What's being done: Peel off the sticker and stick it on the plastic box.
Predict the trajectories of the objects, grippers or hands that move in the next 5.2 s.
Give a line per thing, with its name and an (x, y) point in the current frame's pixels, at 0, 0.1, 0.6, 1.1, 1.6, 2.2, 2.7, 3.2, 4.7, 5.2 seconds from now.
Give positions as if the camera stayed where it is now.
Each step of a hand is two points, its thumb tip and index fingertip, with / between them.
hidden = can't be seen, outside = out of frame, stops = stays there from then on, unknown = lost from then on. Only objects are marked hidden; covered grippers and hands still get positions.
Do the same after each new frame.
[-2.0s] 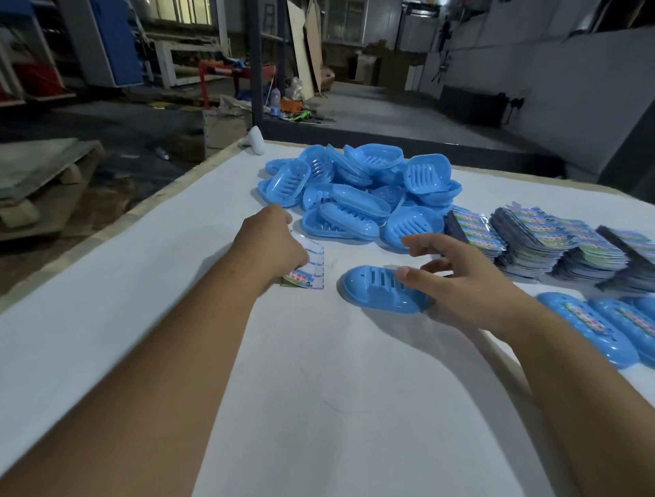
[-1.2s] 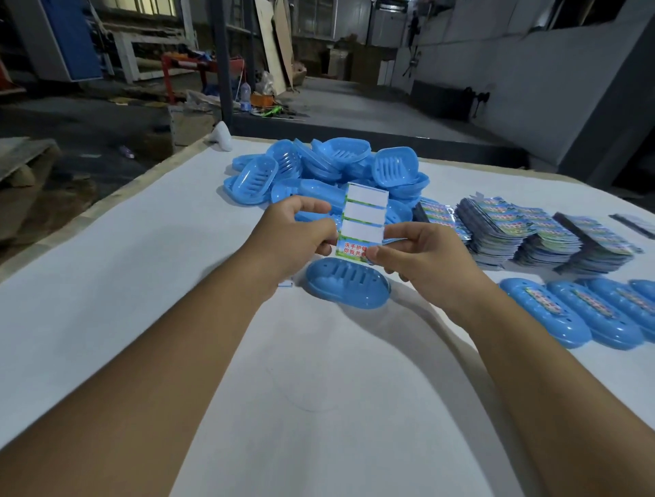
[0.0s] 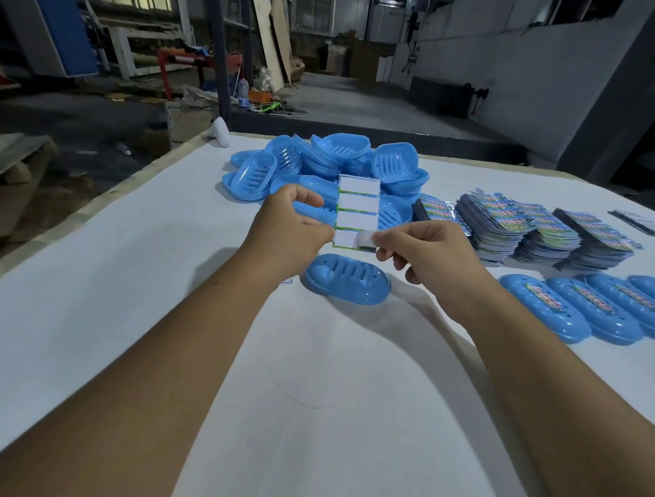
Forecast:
mostly empty white sticker sheet: (356, 212) (346, 216) (295, 226) (269, 261) hidden hidden hidden hidden hidden hidden
small colourful sticker: (366, 239) (366, 240) (371, 238) (366, 239) (364, 242) (363, 237) (361, 238) (355, 259) (349, 270) (346, 270)
left hand: (333, 230)/(321, 204) (321, 231)/(313, 206) (278, 220)/(259, 204) (244, 246)/(223, 244) (360, 235)/(346, 246) (371, 228)/(359, 238) (346, 230)/(329, 242) (357, 255)/(331, 262) (348, 263)/(327, 268) (354, 261)/(329, 262)
right hand: (376, 237)/(377, 255) (378, 237)/(379, 254) (382, 235)/(386, 251) (378, 235)/(386, 252) (374, 238)/(379, 254) (367, 231)/(362, 249) (374, 234)/(380, 250) (362, 257)/(388, 266) (357, 267)/(376, 277) (350, 267)/(390, 278)

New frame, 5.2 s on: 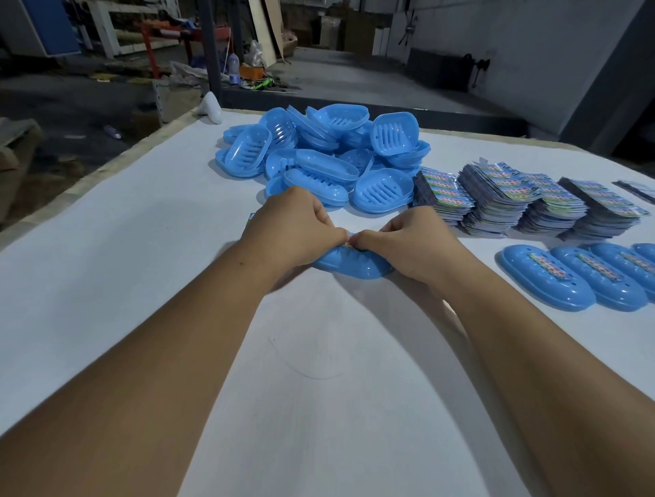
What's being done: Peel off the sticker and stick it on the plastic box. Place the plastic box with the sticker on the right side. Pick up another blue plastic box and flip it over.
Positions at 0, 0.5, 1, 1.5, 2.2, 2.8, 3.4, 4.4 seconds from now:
blue plastic soap box: (351, 256) (352, 255) (345, 253) (476, 268) (563, 266) (554, 271) stops
blue plastic soap box: (383, 190) (383, 190) (383, 190) (383, 190) (383, 190) (383, 190) (379, 187) (350, 185)
small colourful sticker: (347, 243) (347, 242) (349, 244) (438, 251) (554, 261) stops
left hand: (354, 234)/(329, 236) (348, 233)/(321, 226) (321, 196)/(310, 203) (326, 199)/(314, 203) (329, 203)/(316, 195) (325, 204)/(317, 212) (329, 205)/(321, 212) (370, 209)/(338, 148)
right hand: (351, 240)/(391, 250) (348, 239)/(384, 249) (335, 273)/(340, 222) (444, 266)/(478, 253) (529, 265)/(559, 242) (390, 213)/(391, 199) (380, 211)/(384, 222) (385, 176)/(376, 177)

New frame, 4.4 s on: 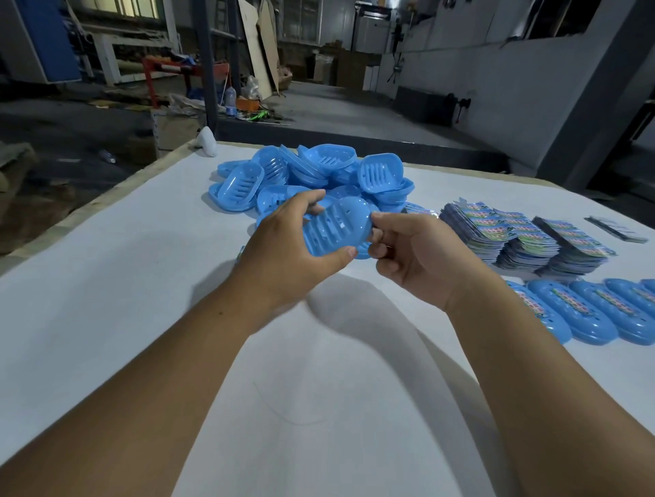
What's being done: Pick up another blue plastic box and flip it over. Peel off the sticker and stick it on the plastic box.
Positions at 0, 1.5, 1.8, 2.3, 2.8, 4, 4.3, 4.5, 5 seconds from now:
blue plastic soap box: (337, 226) (338, 297) stops
colourful printed sticker sheet: hidden (331, 236) (351, 252) (348, 256) (347, 261) (250, 280) (264, 297) stops
small colourful sticker: hidden (324, 216) (347, 222) (342, 225) (340, 227) (344, 237) (337, 246) (339, 246) (333, 243)
small colourful sticker: hidden hidden (349, 243) (346, 247) (344, 251) (255, 271) hidden hidden hidden
left hand: (355, 250)/(326, 191) (308, 225)/(316, 242) (325, 224)/(329, 243) (322, 216)/(327, 237) (331, 219)/(336, 235) (230, 241)/(214, 248) (328, 241)/(311, 255) (342, 241)/(340, 252) (332, 237)/(325, 248)
right hand: (370, 218)/(361, 219) (308, 260)/(322, 247) (360, 226)/(369, 225) (349, 224)/(355, 231) (346, 222)/(347, 244) (353, 233)/(360, 249) (350, 240)/(364, 256) (344, 241)/(356, 257) (340, 237)/(339, 255)

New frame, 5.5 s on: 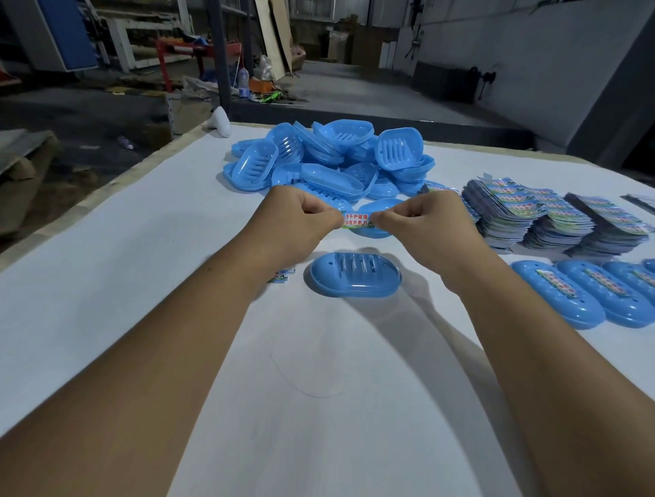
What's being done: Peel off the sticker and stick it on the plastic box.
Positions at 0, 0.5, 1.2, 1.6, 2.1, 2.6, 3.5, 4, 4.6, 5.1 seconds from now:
blue plastic soap box: (355, 275) (355, 275) (358, 277) (357, 278) (357, 278) (357, 278) (352, 276) (476, 271) (546, 286) (550, 288)
small colourful sticker: (356, 220) (357, 241) (359, 265) (359, 266) (359, 267) (358, 265) (357, 267) hidden hidden hidden
left hand: (340, 214)/(337, 228) (349, 227)/(321, 241) (361, 258)/(332, 268) (356, 259)/(330, 268) (356, 254)/(326, 263) (356, 255)/(325, 258) (331, 217)/(314, 233) (333, 210)/(315, 222) (333, 216)/(313, 227) (326, 213)/(308, 224)
right hand: (375, 213)/(393, 236) (365, 234)/(382, 251) (359, 262)/(391, 264) (361, 265)/(389, 267) (359, 263)/(390, 272) (355, 264)/(388, 272) (345, 299)/(352, 263) (443, 275)/(479, 252) (506, 284)/(547, 252) (430, 259)/(451, 258)

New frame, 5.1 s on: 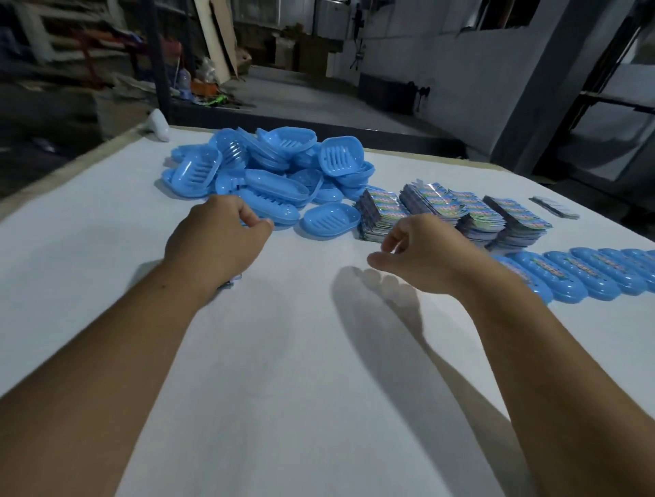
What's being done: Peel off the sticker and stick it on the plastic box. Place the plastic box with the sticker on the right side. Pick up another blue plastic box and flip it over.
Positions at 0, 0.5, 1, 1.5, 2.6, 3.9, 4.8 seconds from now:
blue plastic soap box: (331, 219) (327, 218) (303, 203) (305, 252) (301, 267) stops
colourful printed sticker sheet: (227, 283) (227, 283) (227, 283) (227, 283) (207, 268) (302, 232) (300, 230)
left hand: (270, 218)/(253, 229) (260, 218)/(248, 227) (308, 246)/(275, 171) (311, 280)/(304, 217) (232, 257)/(189, 237) (278, 212)/(276, 196) (299, 216)/(286, 195)
right hand: (370, 258)/(388, 256) (318, 232)/(325, 237) (331, 201)/(320, 216) (303, 265)/(303, 222) (308, 244)/(314, 221) (313, 214)/(321, 191) (300, 212)/(305, 236)

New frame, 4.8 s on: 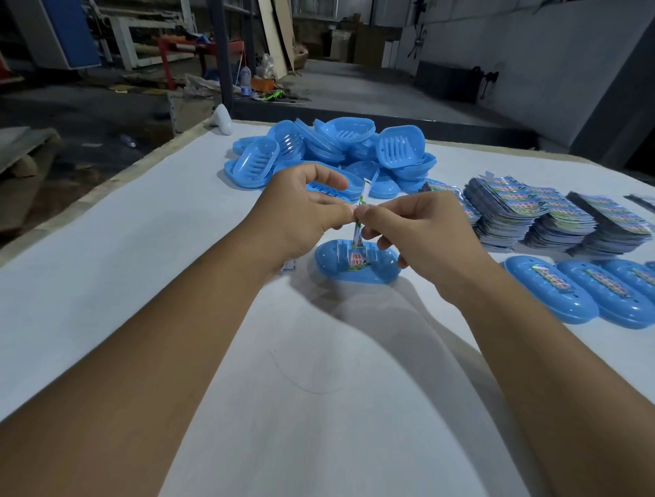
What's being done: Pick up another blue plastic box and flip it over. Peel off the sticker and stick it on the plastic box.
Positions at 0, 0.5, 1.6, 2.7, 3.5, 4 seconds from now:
colourful printed sticker sheet: (360, 223) (345, 228) (251, 243) stops
small colourful sticker: (360, 214) (364, 215) (367, 226) (360, 217) (361, 248) (359, 250)
left hand: (358, 209)/(345, 187) (326, 206)/(317, 189) (321, 215)/(315, 225) (351, 201)/(341, 214) (360, 239)/(332, 249) (351, 242)/(330, 252)
right hand: (359, 205)/(363, 231) (378, 209)/(375, 229) (376, 219)/(384, 237) (372, 213)/(380, 236) (366, 240)/(387, 257) (367, 243)/(386, 259)

